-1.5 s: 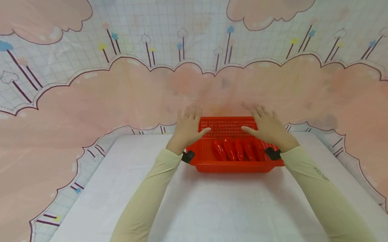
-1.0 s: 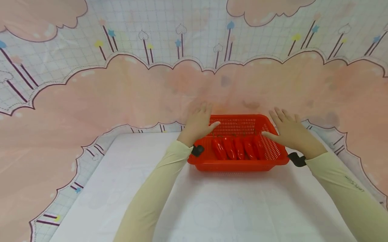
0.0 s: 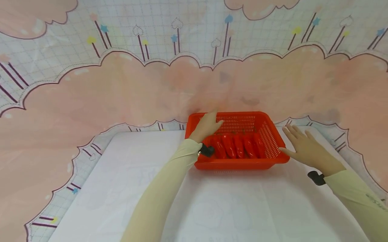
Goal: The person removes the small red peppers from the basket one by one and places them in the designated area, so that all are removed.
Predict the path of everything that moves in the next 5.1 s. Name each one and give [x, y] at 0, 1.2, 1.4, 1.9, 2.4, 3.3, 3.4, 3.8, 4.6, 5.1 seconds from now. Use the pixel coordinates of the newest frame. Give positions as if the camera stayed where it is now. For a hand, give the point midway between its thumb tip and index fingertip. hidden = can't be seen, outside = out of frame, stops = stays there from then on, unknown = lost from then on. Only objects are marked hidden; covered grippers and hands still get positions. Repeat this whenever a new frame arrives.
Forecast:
left hand: [217, 114] [214, 128] [214, 134] [210, 137] [208, 140] [213, 139] [214, 140] [215, 140] [218, 138] [220, 135]
right hand: [276, 139] [266, 139] stops

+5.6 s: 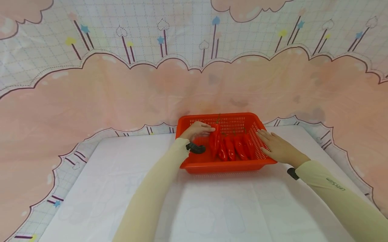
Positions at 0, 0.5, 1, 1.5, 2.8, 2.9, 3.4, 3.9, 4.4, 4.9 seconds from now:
small red pepper: [215, 141] [214, 136] [212, 133] [205, 132] [176, 135] [174, 135] [168, 137] [165, 140] [162, 143] [158, 149]
left hand: [210, 130] [207, 123] [205, 122] [198, 122] [170, 125] [167, 125] [160, 126] [156, 129] [153, 132] [151, 138]

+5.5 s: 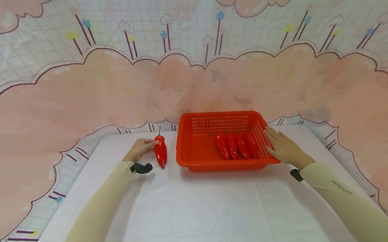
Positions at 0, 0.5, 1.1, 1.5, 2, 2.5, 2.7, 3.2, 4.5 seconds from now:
left hand: [154, 141] [156, 144] [156, 144] [155, 145] [154, 143] [145, 133] [143, 127] [159, 120] [207, 128]

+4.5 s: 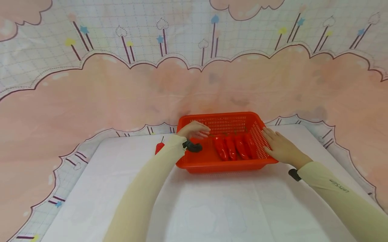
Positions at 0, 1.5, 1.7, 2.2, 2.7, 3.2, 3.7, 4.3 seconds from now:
left hand: [205, 130] [213, 138] [214, 139] [214, 140] [215, 142] [216, 145] [217, 148] [219, 149]

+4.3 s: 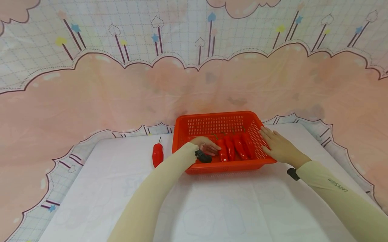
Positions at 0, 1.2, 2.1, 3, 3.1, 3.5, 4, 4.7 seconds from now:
small red pepper: [222, 151] [220, 146] [217, 133] [200, 129] [196, 130] [180, 135] [159, 141] [141, 146]
left hand: [217, 149] [216, 141] [210, 125] [192, 123] [187, 124] [172, 128] [153, 132] [135, 140]

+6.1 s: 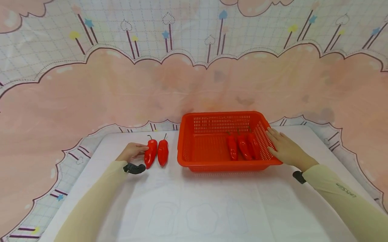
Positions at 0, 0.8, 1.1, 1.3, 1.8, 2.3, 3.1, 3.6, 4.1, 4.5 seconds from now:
left hand: [144, 148] [144, 148] [141, 148] [139, 146] [135, 136] [145, 126] [178, 120] [190, 122] [200, 124] [206, 127]

